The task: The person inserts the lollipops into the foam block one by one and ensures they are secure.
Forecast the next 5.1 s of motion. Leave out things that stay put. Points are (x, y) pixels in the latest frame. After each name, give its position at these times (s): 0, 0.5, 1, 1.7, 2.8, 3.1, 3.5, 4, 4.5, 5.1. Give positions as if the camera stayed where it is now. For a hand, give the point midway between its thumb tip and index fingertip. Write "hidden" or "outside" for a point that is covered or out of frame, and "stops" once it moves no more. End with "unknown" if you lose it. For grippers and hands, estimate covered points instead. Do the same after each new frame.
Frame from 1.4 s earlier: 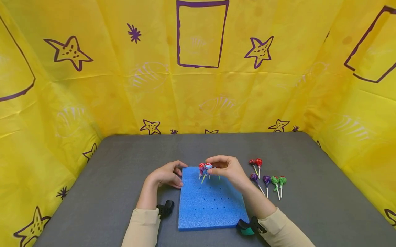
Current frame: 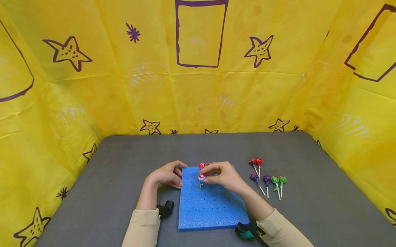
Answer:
right hand: (199, 178) (200, 176) (208, 167) (232, 149) (257, 149) (259, 152) (258, 157) (256, 160) stops

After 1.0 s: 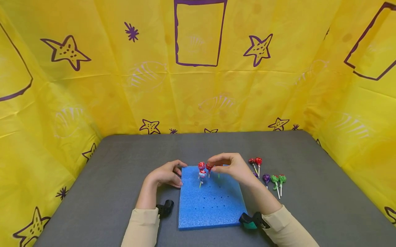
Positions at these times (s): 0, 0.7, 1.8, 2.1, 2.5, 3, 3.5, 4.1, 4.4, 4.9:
red lollipop with white stick: (259, 162) (259, 162) (259, 162) (259, 162) (259, 162) (258, 161) (258, 161) (259, 161) (260, 159) (262, 154)
right hand: (208, 167) (231, 149) (256, 149) (258, 152) (257, 156) (255, 160) (255, 160) (256, 159) (257, 159) (259, 153)

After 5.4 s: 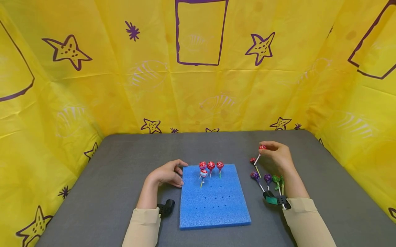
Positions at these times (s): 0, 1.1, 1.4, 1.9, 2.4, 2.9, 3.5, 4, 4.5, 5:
red lollipop with white stick: (262, 149) (249, 145) (245, 146) (232, 153) (222, 162) (219, 169) (217, 172) stops
right hand: (259, 148) (245, 144) (241, 146) (229, 154) (219, 163) (215, 170) (213, 174) (212, 176) stops

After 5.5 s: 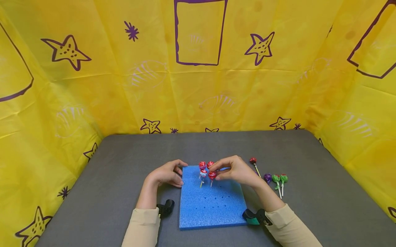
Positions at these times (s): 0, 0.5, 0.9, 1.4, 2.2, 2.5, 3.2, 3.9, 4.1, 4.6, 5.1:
dark red lollipop with yellow stick: (253, 161) (253, 161) (253, 161) (253, 161) (253, 161) (253, 161) (252, 160) (253, 160) (252, 160) (252, 157) (254, 150)
right hand: (210, 177) (215, 170) (226, 160) (244, 149) (250, 155) (250, 157) (249, 160) (249, 160) (249, 160) (250, 156) (251, 151)

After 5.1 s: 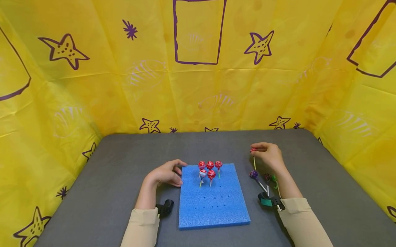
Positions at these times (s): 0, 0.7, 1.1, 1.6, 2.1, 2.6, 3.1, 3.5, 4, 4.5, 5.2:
dark red lollipop with yellow stick: (254, 150) (252, 146) (246, 146) (236, 153) (230, 158) (225, 165) (223, 169) (223, 172) (223, 175) stops
right hand: (251, 150) (249, 145) (243, 146) (234, 153) (227, 159) (222, 166) (221, 171) (220, 173) (220, 175) (219, 177) (221, 174)

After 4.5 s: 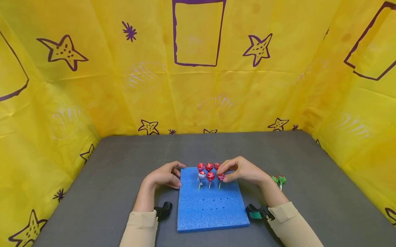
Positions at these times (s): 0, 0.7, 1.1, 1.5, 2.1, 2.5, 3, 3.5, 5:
green lollipop with white stick: (282, 180) (282, 180) (282, 180) (282, 180) (282, 180) (282, 180) (283, 179) (281, 180) (279, 170)
right hand: (218, 179) (220, 176) (230, 167) (255, 160) (280, 167) (282, 174) (282, 178) (281, 180) (279, 171)

